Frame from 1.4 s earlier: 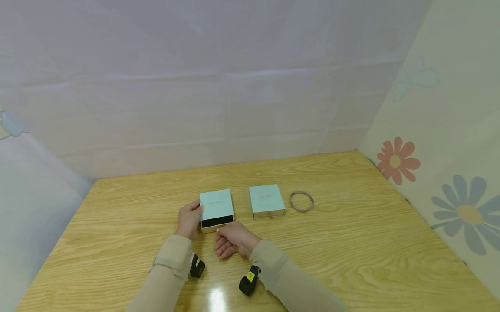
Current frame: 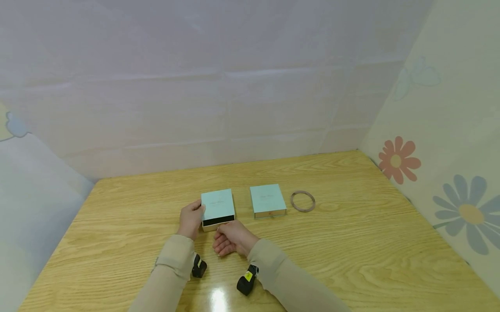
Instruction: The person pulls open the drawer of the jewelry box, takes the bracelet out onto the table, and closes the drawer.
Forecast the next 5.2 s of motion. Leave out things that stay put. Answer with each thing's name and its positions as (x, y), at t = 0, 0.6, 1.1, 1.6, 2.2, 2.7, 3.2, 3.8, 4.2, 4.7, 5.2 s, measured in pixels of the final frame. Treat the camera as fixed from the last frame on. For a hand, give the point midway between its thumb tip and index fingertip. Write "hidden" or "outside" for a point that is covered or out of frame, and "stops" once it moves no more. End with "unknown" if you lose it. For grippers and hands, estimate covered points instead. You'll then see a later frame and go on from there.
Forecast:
left hand: (206, 204) (206, 204) (205, 203) (205, 204) (205, 204) (205, 203) (205, 204) (198, 203) (198, 195) (215, 196) (233, 198)
right hand: (220, 236) (219, 234) (219, 233) (218, 230) (218, 230) (221, 229) (235, 232) (245, 230) (254, 229) (260, 227) (266, 224)

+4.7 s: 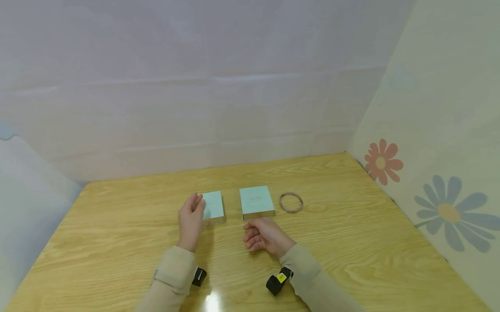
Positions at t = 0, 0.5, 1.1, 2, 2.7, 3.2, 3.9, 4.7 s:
left hand: (204, 198) (222, 199) (234, 200) (247, 205) (252, 208) stops
right hand: (249, 228) (255, 224) (260, 222) (263, 219) (262, 219) (260, 221) (260, 221) (261, 226)

